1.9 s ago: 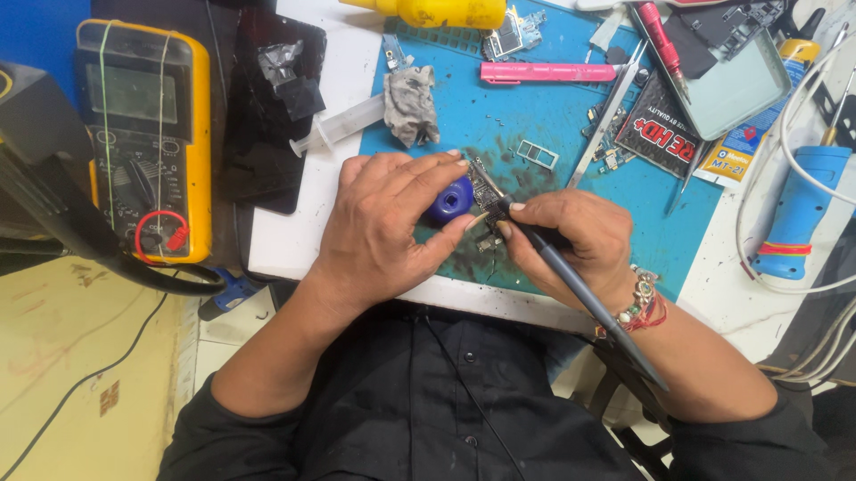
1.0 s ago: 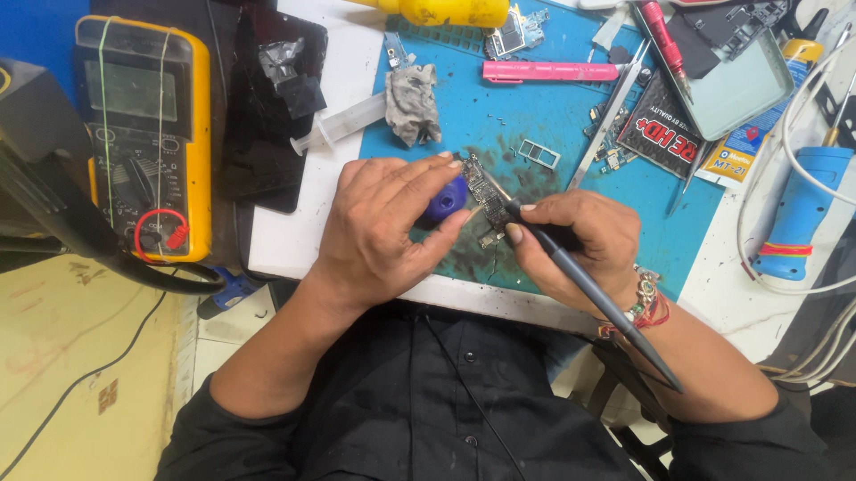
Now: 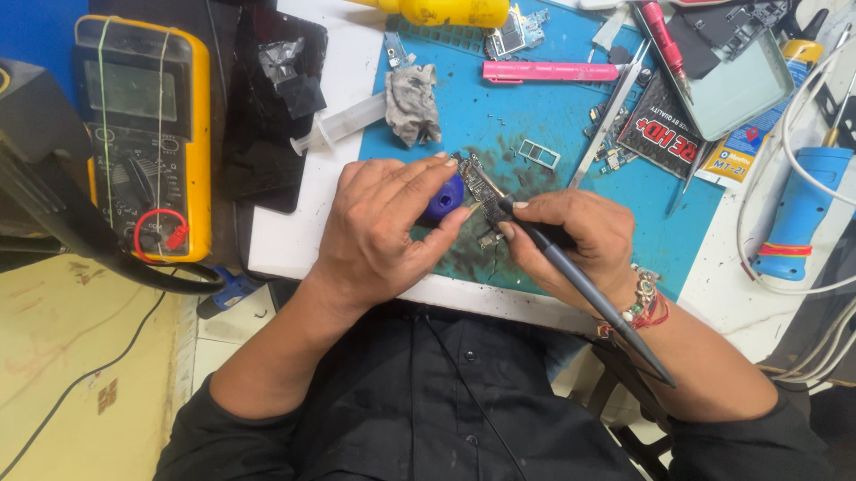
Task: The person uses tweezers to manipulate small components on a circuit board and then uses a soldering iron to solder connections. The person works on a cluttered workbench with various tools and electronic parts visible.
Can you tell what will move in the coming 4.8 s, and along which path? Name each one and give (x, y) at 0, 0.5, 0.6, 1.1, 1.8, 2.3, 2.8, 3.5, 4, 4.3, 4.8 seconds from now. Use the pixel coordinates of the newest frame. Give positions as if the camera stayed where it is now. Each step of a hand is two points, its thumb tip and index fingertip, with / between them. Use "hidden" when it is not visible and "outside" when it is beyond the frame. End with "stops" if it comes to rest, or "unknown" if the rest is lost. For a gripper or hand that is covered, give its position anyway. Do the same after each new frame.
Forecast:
left hand: (462, 213)/(450, 167) (467, 218)/(453, 158) (472, 225)/(456, 154) (491, 259)/(464, 145) stops

